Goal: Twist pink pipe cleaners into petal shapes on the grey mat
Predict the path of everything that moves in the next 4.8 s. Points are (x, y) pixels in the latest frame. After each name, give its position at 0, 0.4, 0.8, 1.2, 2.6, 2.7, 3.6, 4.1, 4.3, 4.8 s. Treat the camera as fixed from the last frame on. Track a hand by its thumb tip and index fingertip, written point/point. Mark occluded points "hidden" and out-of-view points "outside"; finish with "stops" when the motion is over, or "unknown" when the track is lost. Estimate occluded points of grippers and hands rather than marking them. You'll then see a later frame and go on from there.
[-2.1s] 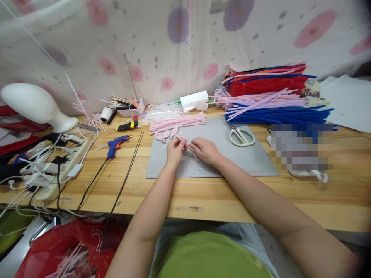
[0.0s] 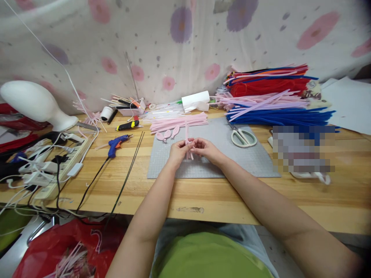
pink pipe cleaner bundle: (188, 146) (190, 148) (191, 147) (190, 147) (193, 141) (194, 141) (195, 141) (188, 143) (185, 150) (186, 151)
left hand: (194, 143)/(194, 139) (190, 140)/(194, 137) (190, 141)/(193, 137) (191, 143)/(189, 135) (198, 143)/(196, 144) (199, 143)/(197, 145) (195, 144)/(196, 145) (192, 138)/(190, 141) (188, 137)/(188, 139) (186, 135)/(188, 138)
right hand: (191, 150)/(191, 147) (196, 144)/(194, 143) (194, 143)/(196, 144) (192, 145)/(192, 145) (194, 134)/(194, 137) (194, 134)/(195, 136) (194, 135)/(195, 138) (193, 145)/(192, 146) (191, 148)/(190, 149) (190, 149)/(191, 152)

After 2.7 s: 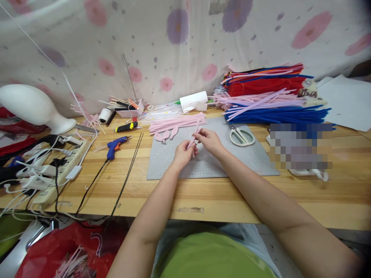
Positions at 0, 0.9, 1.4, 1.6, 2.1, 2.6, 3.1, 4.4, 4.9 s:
pink pipe cleaner bundle: (192, 141) (194, 141) (186, 143) (184, 150) (185, 152) (182, 150) (190, 151) (188, 145) (186, 146)
left hand: (198, 143)/(195, 145) (194, 144)/(195, 145) (190, 139)/(189, 141) (186, 137)/(187, 139) (184, 136)/(187, 138) (180, 135)/(182, 138) (189, 140)/(190, 140) (190, 141)/(189, 142) (187, 140)/(187, 141)
right hand: (193, 134)/(194, 137) (192, 135)/(194, 138) (192, 145)/(191, 146) (190, 148)/(189, 150) (189, 150)/(190, 152) (189, 150)/(188, 151) (188, 145)/(191, 147) (189, 143)/(190, 144) (189, 147)/(189, 151)

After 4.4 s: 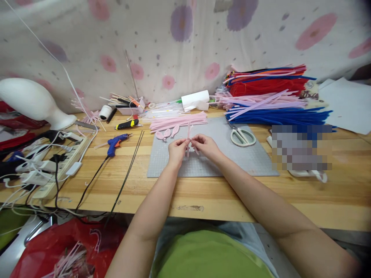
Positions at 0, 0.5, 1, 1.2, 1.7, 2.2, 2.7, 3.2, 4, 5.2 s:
pink pipe cleaner bundle: (189, 144) (187, 145) (188, 144) (191, 144) (196, 140) (197, 145) (195, 143) (196, 146) (195, 146) (196, 155)
left hand: (191, 139)/(190, 140) (188, 139)/(188, 140) (189, 138)/(189, 140) (192, 139)/(192, 141) (197, 139)/(195, 144) (200, 144)/(198, 145) (196, 140)/(194, 142) (197, 141)/(195, 143) (196, 140)/(194, 140) (203, 152)/(200, 147)
right hand: (190, 142)/(192, 143) (190, 146)/(190, 149) (190, 152)/(194, 156) (195, 144)/(192, 139) (196, 136)/(199, 139) (199, 135)/(200, 137) (198, 138)/(199, 140) (199, 137)/(199, 138) (195, 143)/(195, 142) (210, 130)/(211, 131)

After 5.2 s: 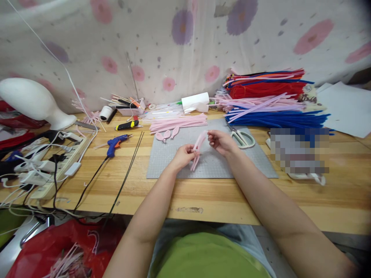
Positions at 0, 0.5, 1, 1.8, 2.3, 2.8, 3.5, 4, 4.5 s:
pink pipe cleaner bundle: (196, 157) (192, 151) (193, 149) (195, 148) (191, 149) (179, 145) (182, 146) (191, 148) (187, 145)
long pink pipe cleaner: (202, 137) (209, 127) (213, 127) (213, 127) (213, 127) (213, 127) (208, 136) (192, 133) hidden
left hand: (203, 153)/(200, 149) (196, 146)/(194, 144) (196, 146)/(192, 140) (194, 143)/(193, 142) (190, 141)/(183, 142) (176, 137)/(171, 137) (183, 142)/(181, 138) (191, 139)/(193, 141) (187, 138)/(189, 140)
right hand: (209, 132)/(210, 133) (206, 135)/(203, 125) (196, 144)/(193, 145) (194, 143)/(194, 144) (191, 145)/(195, 148) (208, 137)/(211, 140) (211, 140)/(211, 139) (195, 146)/(193, 140) (192, 148)/(191, 147)

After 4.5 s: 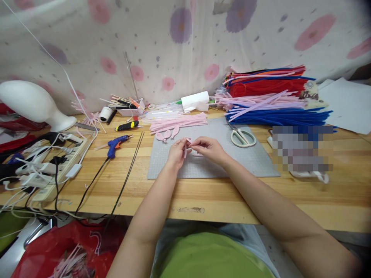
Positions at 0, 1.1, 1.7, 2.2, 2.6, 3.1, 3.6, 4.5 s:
pink pipe cleaner bundle: (188, 145) (190, 143) (188, 140) (195, 142) (195, 141) (197, 141) (192, 143) (184, 138)
left hand: (187, 138)/(190, 140) (185, 137)/(187, 137) (182, 136)/(182, 135) (198, 142)/(197, 143) (198, 143)/(197, 145) (199, 145)/(198, 147) (194, 143)/(194, 144) (182, 139)/(182, 141)
right hand: (192, 148)/(191, 147) (196, 148)/(196, 145) (200, 140)/(201, 137) (197, 136)/(198, 138) (198, 135)/(200, 138) (200, 130)/(201, 132) (194, 142)/(195, 141) (197, 143)/(198, 144)

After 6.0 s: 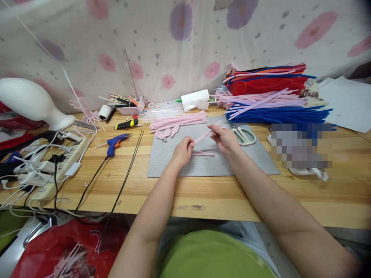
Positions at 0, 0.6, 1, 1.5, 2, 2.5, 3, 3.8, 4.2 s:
pink pipe cleaner bundle: (201, 138) (199, 137) (181, 138) (190, 135) (199, 138) (195, 144) stops
left hand: (191, 145)/(194, 145) (197, 139)/(200, 139) (177, 134)/(183, 133) (189, 135)/(191, 141) (201, 141)/(203, 145) (195, 139)/(201, 143) (194, 139)/(194, 139) stops
right hand: (212, 125)/(211, 126) (210, 126)/(208, 124) (188, 144)/(186, 141) (194, 135)/(192, 136) (198, 133)/(196, 130) (199, 136)/(197, 139) (196, 141)/(195, 144) (196, 144)/(195, 145) (199, 141)/(198, 140)

